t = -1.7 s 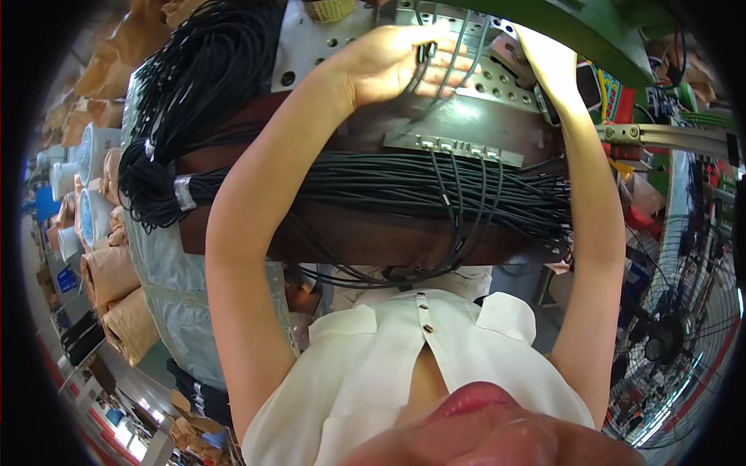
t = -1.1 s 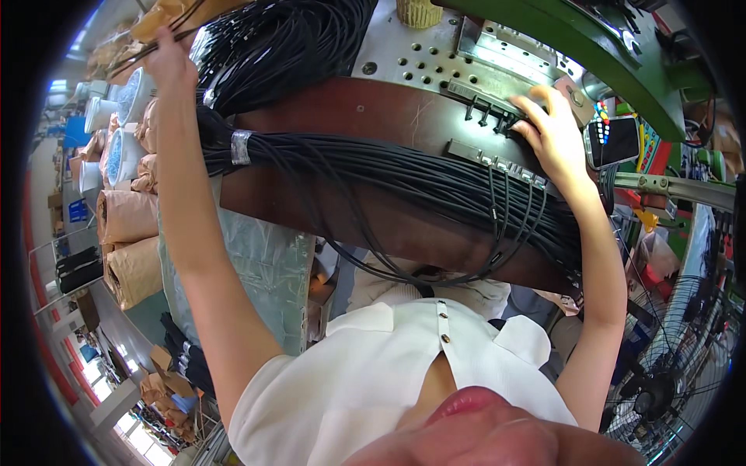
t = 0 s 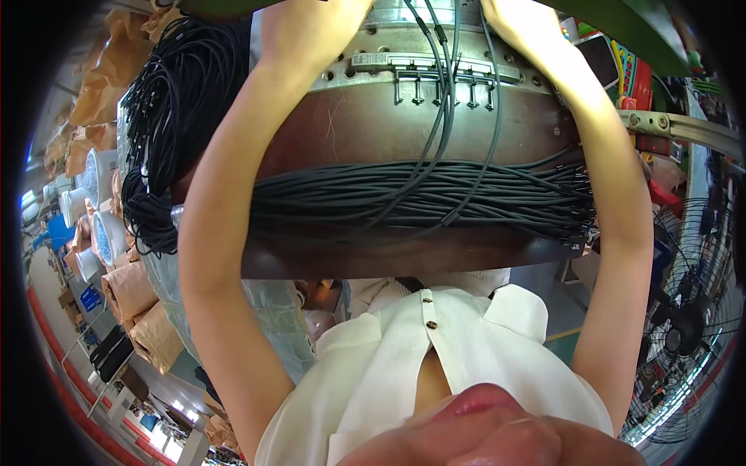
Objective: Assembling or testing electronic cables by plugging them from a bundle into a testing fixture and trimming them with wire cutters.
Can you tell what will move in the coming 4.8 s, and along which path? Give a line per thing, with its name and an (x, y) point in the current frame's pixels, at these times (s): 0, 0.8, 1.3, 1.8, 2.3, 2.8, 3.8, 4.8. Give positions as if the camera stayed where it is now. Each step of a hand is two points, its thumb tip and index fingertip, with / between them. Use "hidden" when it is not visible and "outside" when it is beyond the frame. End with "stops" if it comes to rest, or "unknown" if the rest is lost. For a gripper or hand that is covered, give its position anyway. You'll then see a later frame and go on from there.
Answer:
slotted metal fixture bar: (435, 65) (435, 65) (435, 65) (435, 65) (435, 65) (435, 65) (421, 65) (435, 158)
bunch of four black cables: hidden hidden hidden hidden hidden hidden (350, 161) (466, 211)
left hand: outside outside (320, 163)/(324, 102) (327, 262)/(323, 256) (328, 247)/(322, 239) (513, 274)/(513, 239) (371, 164)/(364, 152) (474, 215)/(488, 229)
right hand: outside outside (603, 138)/(612, 106) (535, 240)/(550, 224) (537, 235)/(539, 223) (497, 86)/(513, 50) (434, 67)/(433, 42) (460, 171)/(434, 167)

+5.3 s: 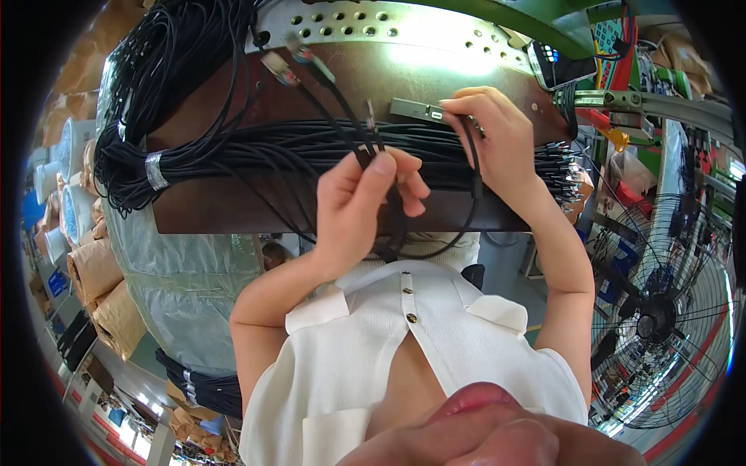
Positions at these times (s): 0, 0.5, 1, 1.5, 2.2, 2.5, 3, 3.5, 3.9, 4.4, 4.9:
slotted metal fixture bar: hidden hidden hidden hidden hidden hidden hidden hidden hidden (455, 24) (436, 54)
slotted metal fixture bar: (441, 115) (437, 116) (446, 118) (452, 116) (462, 118) (458, 117) (467, 120) (460, 117) (467, 124) stops
bunch of four black cables: hidden hidden hidden hidden hidden hidden hidden hidden (439, 43) (376, 62) (231, 66)
bunch of four black cables: (382, 175) (418, 182) (439, 193) (448, 190) (457, 187) (470, 195) (488, 210) (474, 209) stops
left hand: (381, 156)/(413, 164) (420, 158)/(447, 185) (444, 157)/(465, 188) (459, 195)/(476, 224) (477, 181)/(479, 183) (489, 196)/(491, 241) (499, 231)/(486, 245) outside outside (444, 47)/(418, 91) (220, 38)/(226, 27)
right hand: (450, 118)/(451, 106) (446, 126)/(451, 120) (466, 136)/(459, 123) (475, 120)/(473, 106) (502, 129)/(507, 119) (492, 131)/(502, 130) (512, 134)/(517, 123) (512, 139)/(513, 130) outside (458, 17)/(454, 28) (498, 144)/(521, 145)

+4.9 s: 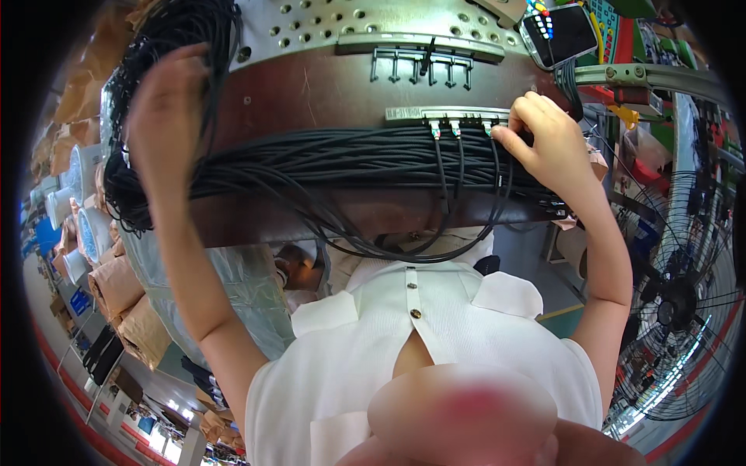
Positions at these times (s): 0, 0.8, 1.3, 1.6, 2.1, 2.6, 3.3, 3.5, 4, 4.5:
bunch of four black cables: (469, 210) (427, 45) (410, 58) (424, 72) (424, 75) (422, 70) (421, 73) (424, 78) (428, 73) (425, 70)
left hand: (193, 64)/(198, 51) outside outside outside outside outside outside outside outside outside
right hand: (499, 131)/(524, 130) outside outside outside outside outside outside outside outside outside

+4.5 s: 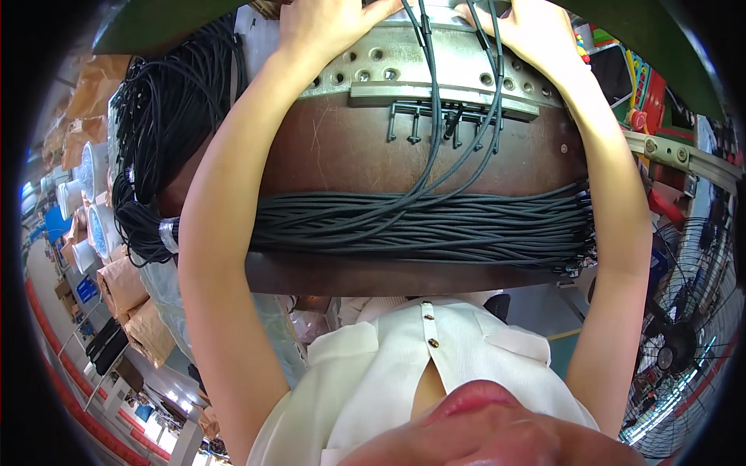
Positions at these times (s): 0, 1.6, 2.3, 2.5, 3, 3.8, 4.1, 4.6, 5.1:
slotted metal fixture bar: hidden hidden hidden hidden hidden hidden (346, 147) (421, 153) (442, 136)
bunch of four black cables: (455, 134) (458, 135) (458, 135) (458, 135) (458, 135) (476, 152) (384, 257) (421, 321) (414, 300)
left hand: outside outside outside outside outside outside (238, 151)/(234, 109) (438, 173)/(429, 113) (483, 200)/(462, 120)

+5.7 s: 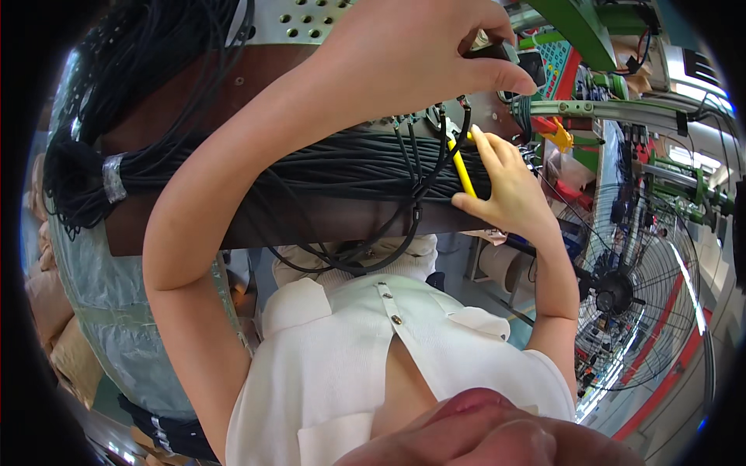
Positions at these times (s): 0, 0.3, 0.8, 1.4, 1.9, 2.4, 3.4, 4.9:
slotted metal fixture bar: (486, 54) (494, 55) (497, 52) (497, 49) (481, 39) (418, 104) (402, 115) hidden
bunch of four black cables: (418, 192) (415, 191) (420, 190) (422, 188) (433, 185) (414, 206) (409, 209) (406, 110)
yellow-handled wire cutters: (459, 154) (531, 158) (519, 158) (525, 159) (549, 150) (593, 163) hidden hidden
left hand: (527, 84)/(488, 52) (533, 87)/(484, 54) (528, 72)/(475, 51) (526, 61)/(469, 48) (516, 51)/(479, 35) (359, 79)/(364, 69) (350, 104)/(356, 88) outside
right hand: (464, 198)/(481, 130) (527, 195)/(537, 130) (525, 204)/(535, 133) (535, 189)/(534, 130) (525, 164)/(554, 130) (574, 155)/(585, 147) (423, 134)/(424, 111) (445, 12)/outside

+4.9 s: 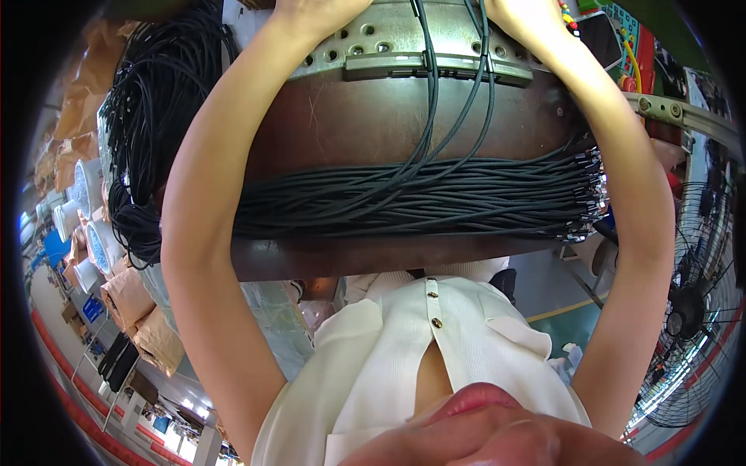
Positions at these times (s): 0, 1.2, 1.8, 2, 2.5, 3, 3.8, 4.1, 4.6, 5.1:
slotted metal fixture bar: (439, 66) (439, 66) (439, 66) (439, 66) (439, 66) (439, 66) (439, 66) (439, 66) (458, 60) (526, 167)
bunch of four black cables: (445, 116) (443, 116) (443, 116) (443, 116) (443, 116) (415, 124) (410, 155) stops
bunch of four black cables: hidden hidden hidden hidden hidden hidden (447, 176) (481, 247) (482, 225) (462, 216)
left hand: outside (334, 291)/(350, 252) (324, 255)/(318, 244) (319, 245)/(314, 236) (430, 324)/(441, 284) (315, 195)/(301, 141) (458, 194)/(434, 177) (499, 276)/(481, 264) (497, 237)/(511, 242) (473, 223)/(490, 217)
right hand: outside (645, 194)/(653, 168) (525, 224)/(535, 206) (526, 218)/(527, 205) (625, 180)/(628, 167) (659, 197)/(664, 186) (506, 98)/(502, 62) (598, 178)/(599, 168) (488, 74)/(485, 46) (493, 208)/(490, 190)

